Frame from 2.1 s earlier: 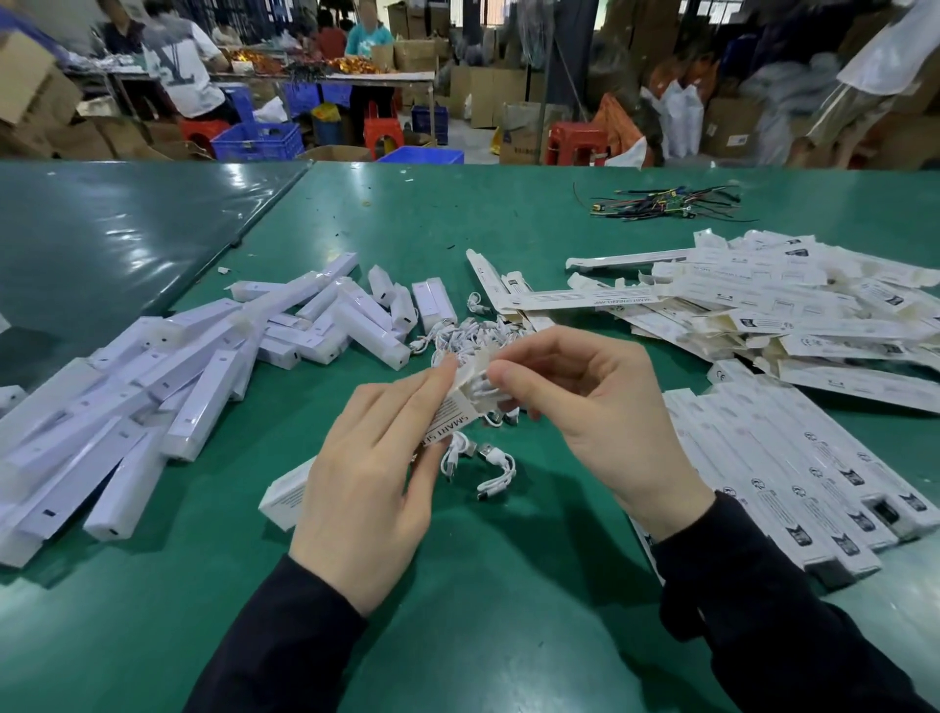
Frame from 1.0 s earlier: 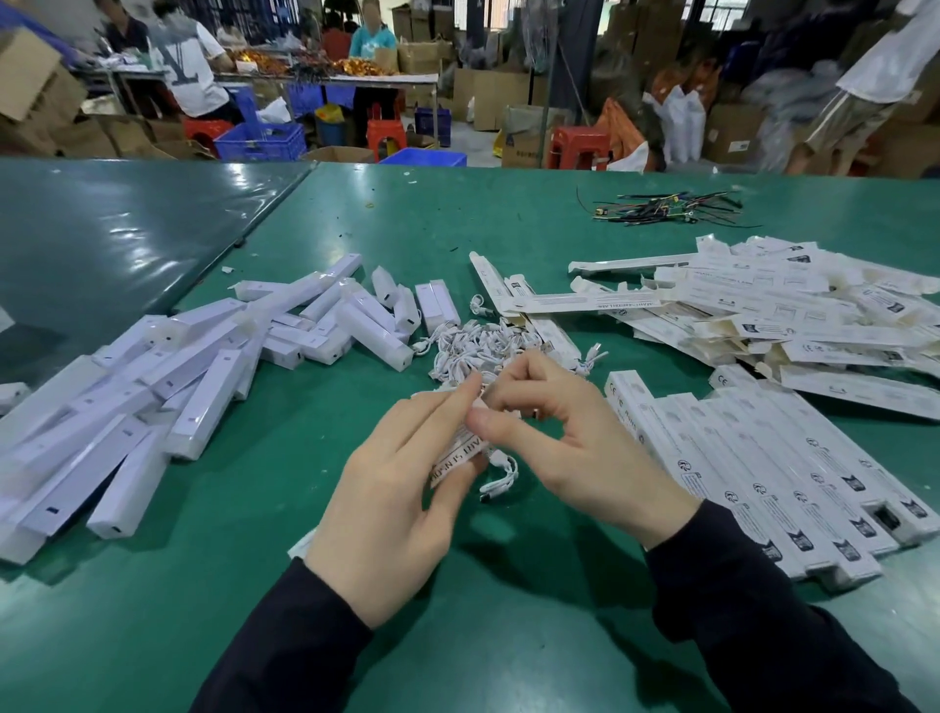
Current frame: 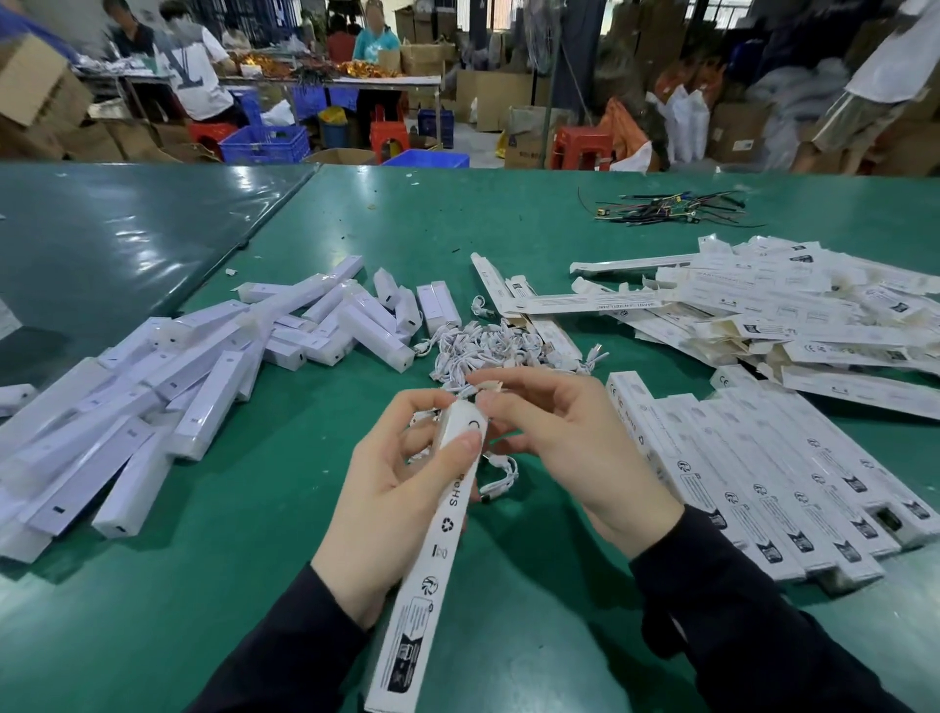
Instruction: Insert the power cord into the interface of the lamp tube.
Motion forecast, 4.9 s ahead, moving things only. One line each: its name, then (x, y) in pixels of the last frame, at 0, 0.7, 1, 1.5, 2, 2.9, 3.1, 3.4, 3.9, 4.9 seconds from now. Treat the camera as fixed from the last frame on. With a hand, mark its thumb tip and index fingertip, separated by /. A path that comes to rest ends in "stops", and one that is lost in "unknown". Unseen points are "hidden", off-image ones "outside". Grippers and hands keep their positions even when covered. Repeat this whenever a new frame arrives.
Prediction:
white printed lamp box: (432, 551) (470, 548) (476, 562) (489, 565) (478, 562) (465, 559) (439, 549) (358, 461) (400, 397) (708, 322)
left hand: (499, 442)/(472, 410) (507, 497)/(506, 397) (502, 500)/(498, 404) (509, 506)/(476, 427) (501, 500)/(468, 420) (489, 484)/(473, 400) (481, 457)/(489, 404) (437, 416)/(486, 423) (299, 362)/(351, 351) (509, 469)/(528, 467)
right hand: (478, 400)/(463, 381) (490, 395)/(489, 382) (512, 360)/(487, 383) (486, 404)/(469, 407) (482, 402)/(467, 416) (484, 391)/(456, 415) (486, 382)/(445, 412) (452, 455)/(438, 407) (471, 415)/(462, 395) (786, 269)/(787, 254)

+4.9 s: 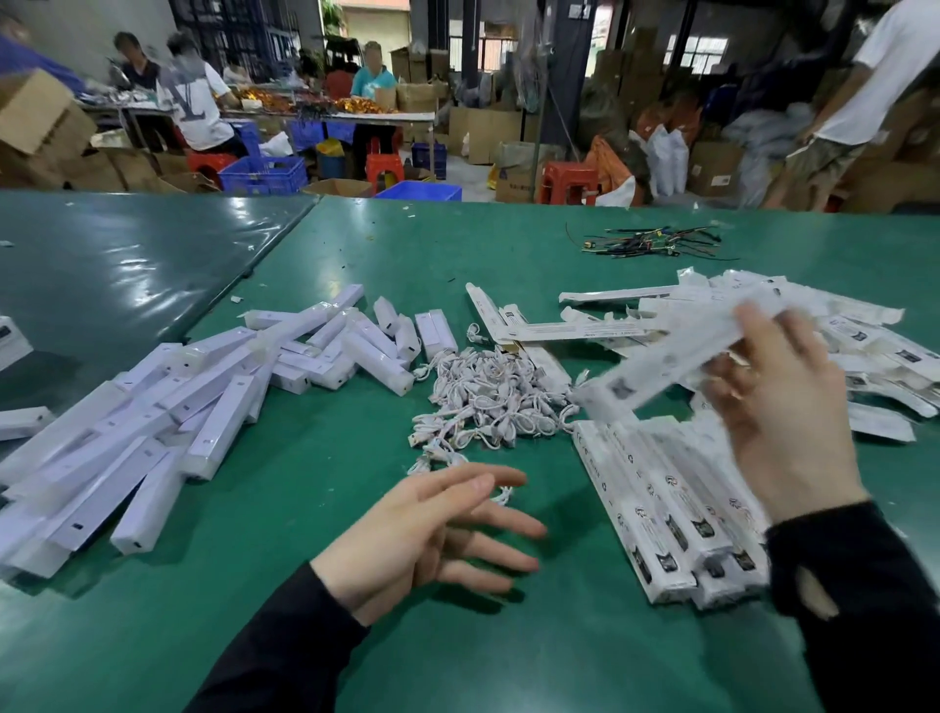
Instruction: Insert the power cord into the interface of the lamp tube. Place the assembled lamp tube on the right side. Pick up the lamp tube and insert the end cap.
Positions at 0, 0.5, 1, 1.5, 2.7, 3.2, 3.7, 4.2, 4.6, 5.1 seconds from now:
white printed lamp box: (679, 353) (707, 475) (702, 472) stops
white printed lamp carton: (576, 331) (576, 331) (576, 331) (575, 339) (447, 505) (480, 531) (481, 547) (483, 561) (391, 565) (384, 572)
left hand: (506, 485)/(523, 484) (463, 458)/(486, 467) (342, 421)/(361, 424) (347, 424)/(366, 428) (436, 436)/(456, 426) (477, 450)/(444, 384) (488, 478)/(479, 432) (492, 491)/(465, 448) (466, 457)/(457, 429) (464, 480)/(465, 442)
right hand: (745, 307)/(747, 293) (642, 401)/(651, 420) (526, 367)/(503, 317) (596, 355)/(588, 322) (454, 435)/(461, 482) (470, 437)/(456, 404) (481, 416)/(470, 408) (484, 429)/(465, 426) (480, 432)/(461, 429) (464, 445)/(455, 451)

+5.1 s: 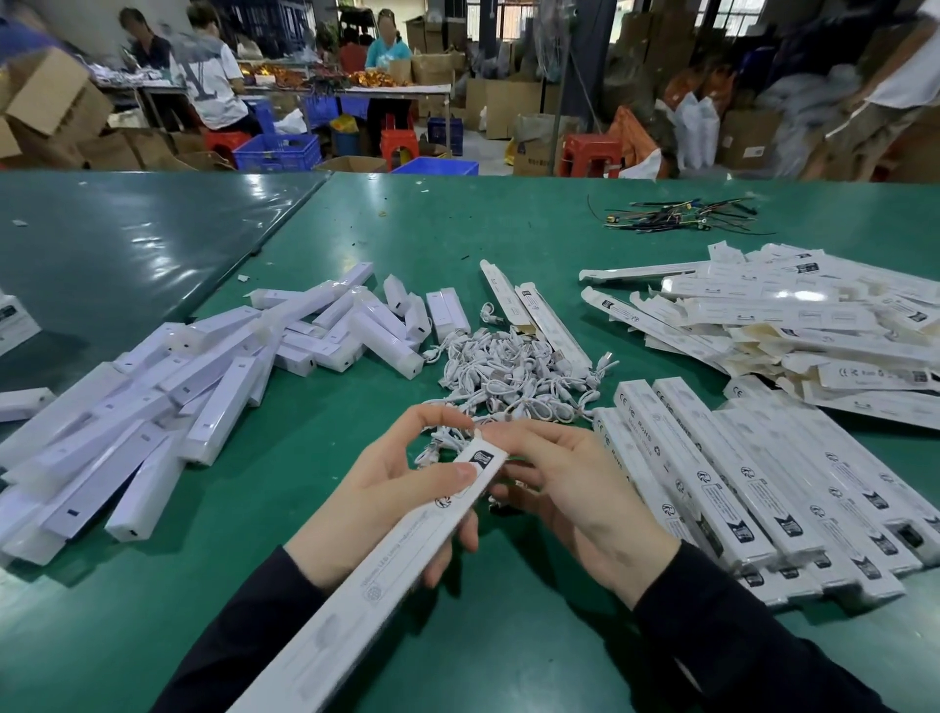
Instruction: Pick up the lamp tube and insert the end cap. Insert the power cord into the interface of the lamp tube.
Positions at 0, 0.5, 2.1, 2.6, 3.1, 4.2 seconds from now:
white printed lamp carton: (379, 581) (374, 580) hidden hidden (344, 487) (382, 500)
white lamp tube with end cap: hidden hidden hidden hidden (421, 424) (479, 500)

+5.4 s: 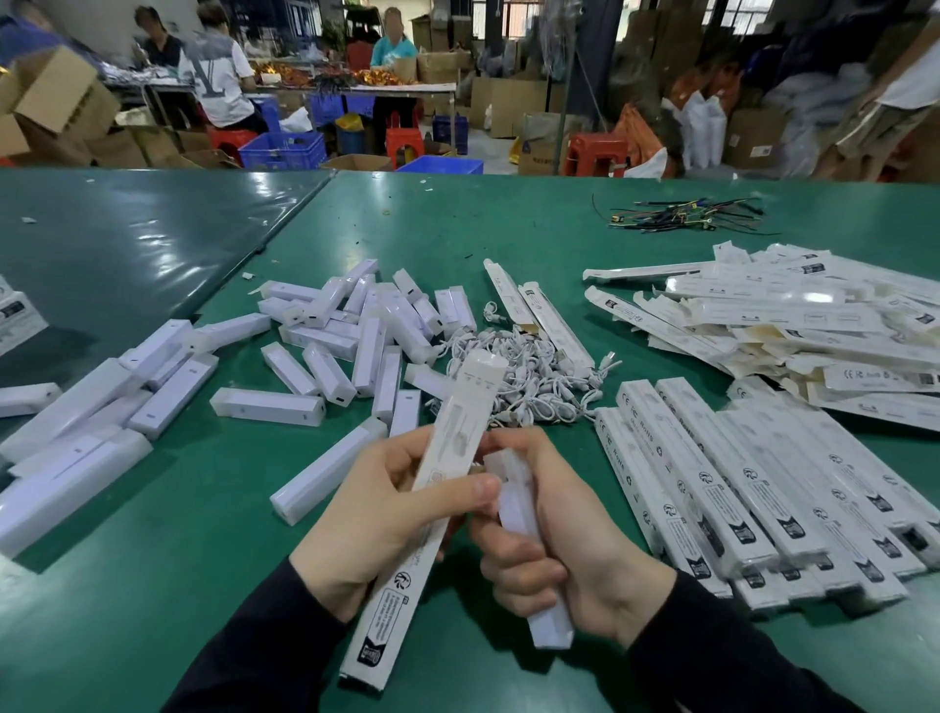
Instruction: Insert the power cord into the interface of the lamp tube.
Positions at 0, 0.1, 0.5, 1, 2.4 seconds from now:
white printed lamp carton: (427, 515) (427, 516) (409, 542) (441, 522) (441, 522)
white lamp tube with end cap: (529, 547) (526, 548) (521, 523) (514, 498) (505, 515)
left hand: (495, 496)/(506, 450) (501, 493)/(507, 444) (465, 437)/(437, 403) (512, 485)/(525, 456) (490, 512)/(500, 507)
right hand: (485, 427)/(494, 512) (488, 427)/(470, 506) (504, 414)/(478, 470) (475, 463)/(508, 514) (462, 515)/(540, 526)

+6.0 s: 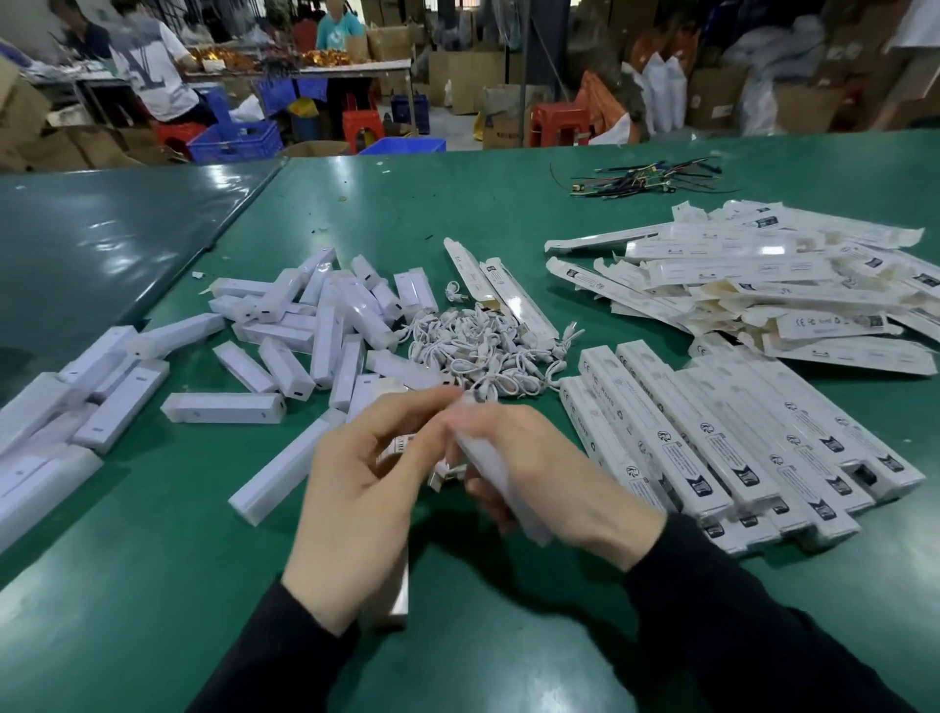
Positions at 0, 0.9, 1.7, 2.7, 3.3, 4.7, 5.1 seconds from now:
white lamp tube with end cap: (499, 473) (471, 509) (459, 509) (442, 534) (441, 538) (508, 524) (474, 524)
left hand: (460, 413)/(466, 392) (466, 486)/(455, 502) (470, 508)/(443, 506) (434, 532)/(411, 529) (459, 527)/(431, 546) (465, 463)/(471, 426) (411, 532)/(415, 479)
right hand: (435, 414)/(451, 468) (426, 548)/(509, 519) (444, 538)/(501, 512) (414, 559)/(487, 533) (399, 554)/(460, 546) (477, 364)/(466, 498) (434, 521)/(425, 531)

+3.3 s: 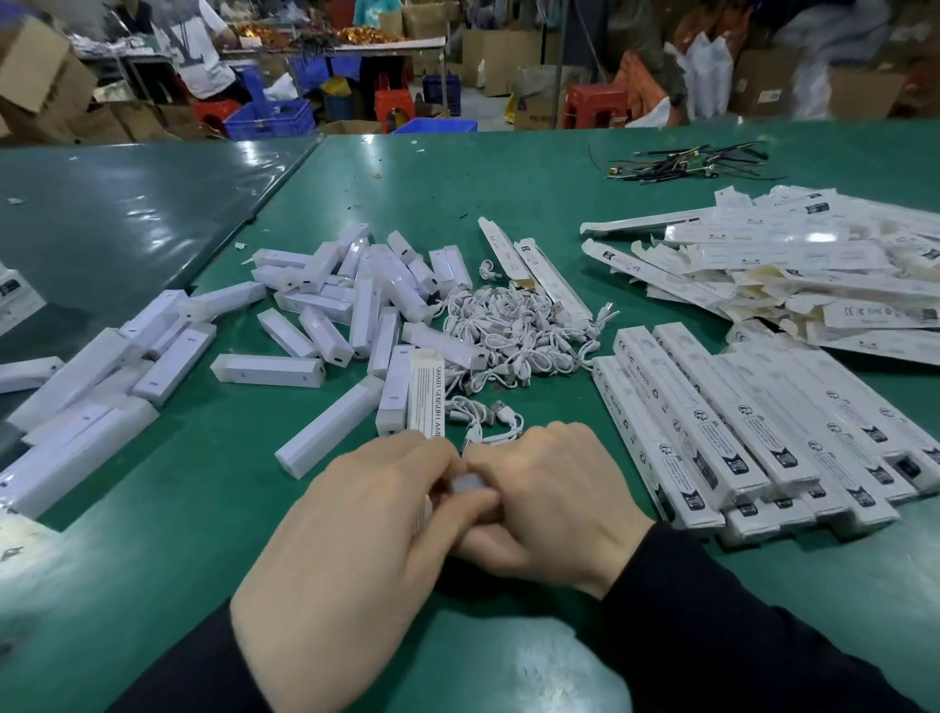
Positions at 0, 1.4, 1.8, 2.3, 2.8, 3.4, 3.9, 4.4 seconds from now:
white lamp tube with end cap: (482, 491) (548, 480) (515, 479) (580, 549) (589, 577) (581, 599) (598, 620) (599, 602)
left hand: (504, 477)/(473, 497) (511, 419)/(515, 387) (457, 481)/(460, 434) (520, 571)/(542, 531) (530, 585)/(525, 552) (519, 582)/(483, 595) (552, 594)/(508, 609) (557, 595)/(551, 585)
right hand: (442, 503)/(496, 503) (523, 329)/(510, 453) (476, 474)/(466, 485) (577, 592)/(512, 515) (568, 593)/(560, 555) (570, 589)/(556, 564) (568, 607)/(581, 589) (563, 632)/(552, 579)

